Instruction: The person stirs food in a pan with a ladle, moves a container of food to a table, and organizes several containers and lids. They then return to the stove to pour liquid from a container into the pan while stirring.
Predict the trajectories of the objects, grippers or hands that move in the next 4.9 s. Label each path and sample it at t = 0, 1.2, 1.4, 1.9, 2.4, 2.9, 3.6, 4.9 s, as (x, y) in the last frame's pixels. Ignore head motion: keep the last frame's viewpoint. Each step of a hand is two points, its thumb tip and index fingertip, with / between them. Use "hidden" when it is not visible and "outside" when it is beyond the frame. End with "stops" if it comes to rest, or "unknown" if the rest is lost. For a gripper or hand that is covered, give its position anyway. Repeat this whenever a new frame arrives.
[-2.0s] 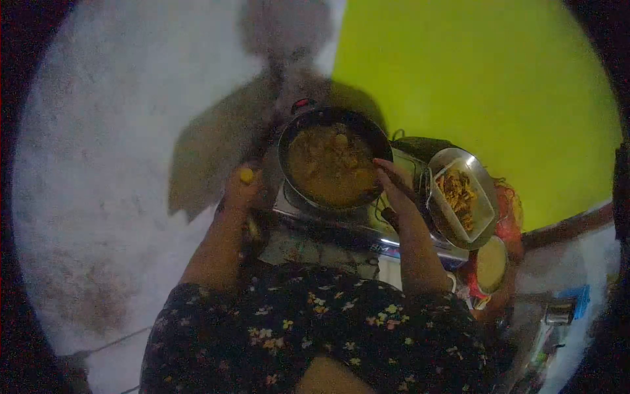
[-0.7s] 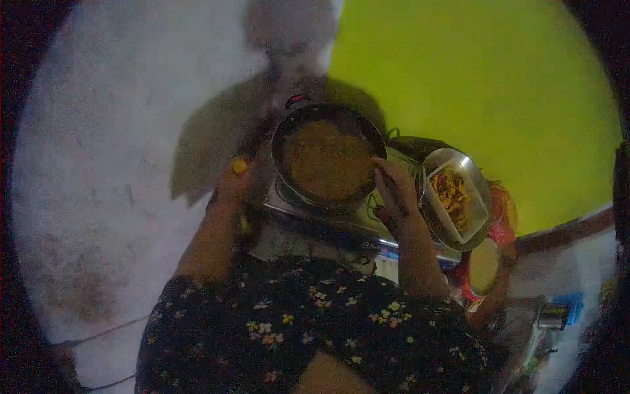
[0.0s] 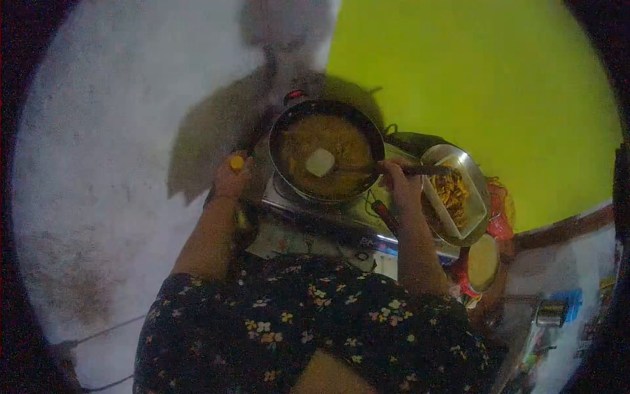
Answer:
metal ladle with dark handle: (376, 168) (379, 162) (379, 161) (387, 153) (374, 161) (377, 162) (381, 157) (392, 198)
left hand: (249, 161)/(243, 155) (250, 160)/(244, 153) (250, 160)/(243, 154) (248, 161)/(242, 155) (249, 161)/(243, 157) (247, 161)/(240, 155) (250, 160)/(244, 157) (311, 178)/(293, 138)
right hand: (385, 164)/(382, 166) (391, 159)/(385, 160) (393, 159)/(387, 158) (395, 159)/(393, 153) (379, 166)/(379, 161) (377, 168)/(377, 161) (383, 171)/(382, 158) (440, 248)/(446, 242)

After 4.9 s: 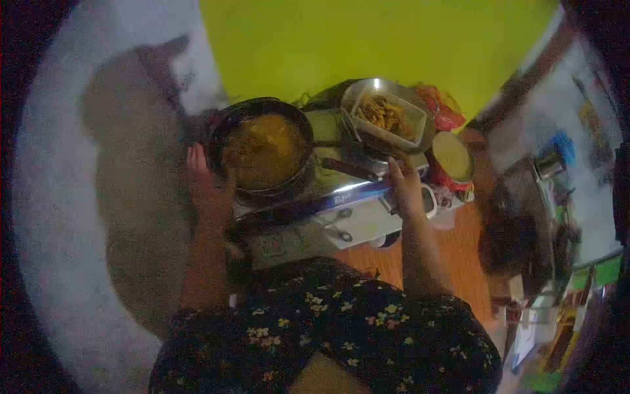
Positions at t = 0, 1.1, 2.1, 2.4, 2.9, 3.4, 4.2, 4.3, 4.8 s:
clear plastic container of cooked chicken: (389, 118) (389, 116) (329, 111) (250, 229) (255, 278) (265, 225) (338, 320) (340, 324) (340, 343)
left hand: (234, 169)/(201, 146) (362, 112)/(350, 107) (282, 133)/(275, 133) (220, 297)/(210, 293) (301, 344)/(295, 350) (357, 254)/(357, 270) (425, 299)/(418, 316) (427, 303)/(419, 319) (416, 312)/(413, 329)
right hand: (389, 160)/(394, 153) (415, 124)/(419, 120) (376, 105)/(368, 91) (301, 179)/(278, 164) (244, 205)/(220, 214) (198, 175)/(185, 203) (261, 288)/(260, 294) (264, 297)/(262, 297) (212, 382)/(217, 377)

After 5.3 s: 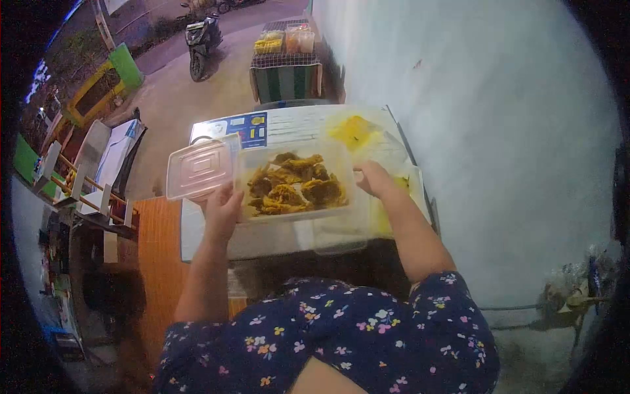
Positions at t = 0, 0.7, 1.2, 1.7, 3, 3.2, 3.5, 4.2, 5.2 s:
clear plastic container of cooked chicken: (293, 182) (284, 216) (262, 210) (263, 211) (263, 211) (263, 211) (263, 211) (263, 211) (276, 206)
clear ridged plastic lid: (203, 167) (203, 167) (203, 167) (213, 162) (258, 208) (259, 207) (265, 202) (259, 201) (275, 201)
translucent rectangular plastic lid: (340, 223) (344, 193) (335, 190) stops
left hand: (240, 191)/(241, 180) (238, 221)/(237, 213) (230, 235)/(225, 232) (177, 226)/(175, 220) (223, 226)/(216, 221) (224, 228)/(216, 217) (243, 209)/(226, 189) (255, 204)/(231, 189) (256, 205)/(239, 186)
right hand: (352, 179)/(355, 168) (330, 166)/(334, 170) (277, 176)/(281, 172) (248, 158)/(244, 153) (302, 192)/(300, 187) (303, 193)/(302, 189) (278, 185)/(285, 161) (264, 199)/(267, 168) (301, 183)/(309, 189)

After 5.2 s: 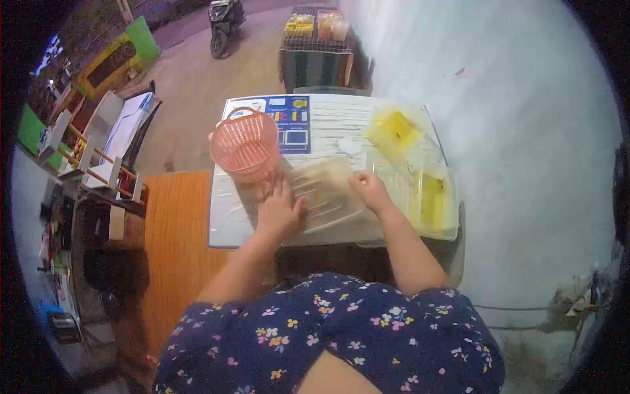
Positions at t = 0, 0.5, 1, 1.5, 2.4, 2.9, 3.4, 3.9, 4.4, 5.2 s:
clear plastic container of cooked chicken: (321, 200) (318, 168) (302, 158) (291, 128) stops
clear ridged plastic lid: (321, 194) (319, 162) (302, 152) (291, 122) stops
clear plastic container with yellow residue: (397, 130) (397, 130) (396, 128) (389, 128) (356, 154) (358, 162) (359, 171) (398, 177) stops
translucent rectangular plastic lid: (392, 184) (392, 184) (392, 184) (392, 184) (392, 186) (394, 183) (425, 155) (444, 203) stops
translucent rectangular plastic lid: hidden hidden (386, 209) (386, 209) (386, 209) (386, 209) (386, 209) (392, 214) (397, 209) (423, 183)
left hand: (301, 198)/(283, 175) (319, 195)/(309, 165) (299, 196)/(314, 178) (274, 162)/(282, 141) (326, 184)/(329, 181) (314, 187)/(319, 181) (312, 192)/(317, 186) (366, 243)/(373, 230) (372, 245)/(375, 238) (384, 183)/(379, 182)
right hand: (351, 178)/(357, 184) (349, 182)/(345, 188) (384, 150)/(395, 138) (388, 148)/(390, 145) (365, 222)/(385, 191) (380, 201)/(384, 193) (445, 178)/(446, 179) (465, 230)/(460, 232) (459, 232)/(454, 243) (456, 229)/(453, 237)

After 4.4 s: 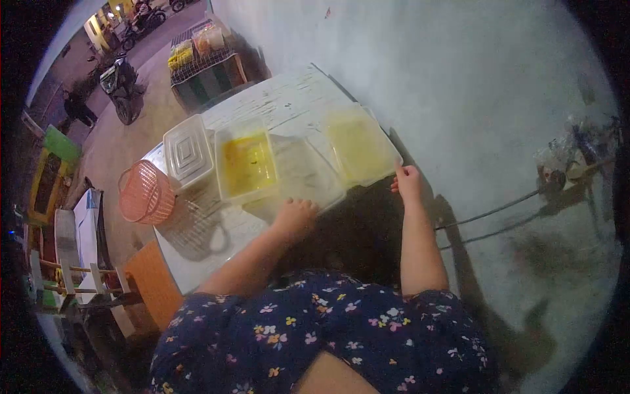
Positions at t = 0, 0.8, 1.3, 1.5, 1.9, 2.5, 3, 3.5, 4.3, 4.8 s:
translucent rectangular plastic lid: (361, 144) (362, 144) (360, 142) (357, 141) (357, 141) (358, 141) (353, 138) (349, 139) (343, 129) (360, 139)
translucent rectangular plastic lid: (307, 175) (294, 140) (251, 143) (211, 114) (249, 148) (250, 147) (252, 145) (251, 149) (249, 152) (250, 147)
left hand: (311, 220)/(311, 212) (272, 160)/(268, 162) (232, 168)/(230, 168) (219, 169)/(212, 169) (254, 191)/(245, 187) (260, 187)/(247, 175) (264, 191)/(258, 181) (259, 189)/(255, 184) (258, 198)/(254, 191) (259, 189)/(253, 182)
right hand: (395, 161)/(397, 174) (392, 160)/(395, 168) (395, 153)/(403, 153) (396, 145)/(408, 141) (393, 142)/(405, 134) (386, 149)/(395, 140) (393, 140)/(389, 140) (393, 137)/(387, 137) (381, 126)/(376, 127) (389, 149)/(391, 147)

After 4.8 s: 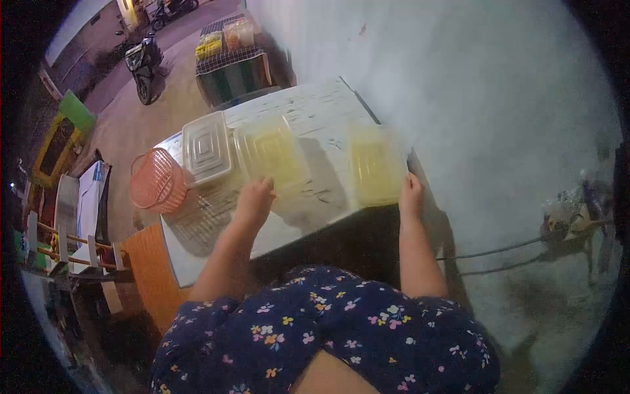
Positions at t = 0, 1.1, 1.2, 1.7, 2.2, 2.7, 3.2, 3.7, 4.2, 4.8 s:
clear plastic container with yellow residue: (274, 160) (273, 161) (276, 158) (302, 125) (296, 121) stops
clear plastic container with yellow residue: (376, 168) (376, 168) (376, 168) (374, 170) (339, 183) (286, 206) (275, 212) stops
translucent rectangular plastic lid: (379, 163) (377, 164) (377, 164) (375, 165) (341, 178) (286, 199) (278, 205) (260, 169) (271, 195) (274, 201)
translucent rectangular plastic lid: (272, 155) (272, 155) (277, 151) (301, 120) (297, 117) stops
left hand: (274, 198)/(269, 190) (258, 182)/(253, 190) (262, 177)/(255, 184) (288, 143)/(286, 144) (302, 190)/(299, 189) (239, 188)/(236, 186) (235, 204)/(229, 212) (213, 184)/(213, 183) (226, 201)/(224, 207) (232, 196)/(227, 200)
right hand: (405, 176)/(407, 174) (340, 177)/(338, 165) (351, 172)/(350, 159) (399, 178)/(403, 179) (362, 206)/(367, 211) (337, 182)/(344, 182) (329, 191)/(335, 190) (324, 169)/(327, 166) (322, 180)/(326, 178) (326, 194)/(330, 196)

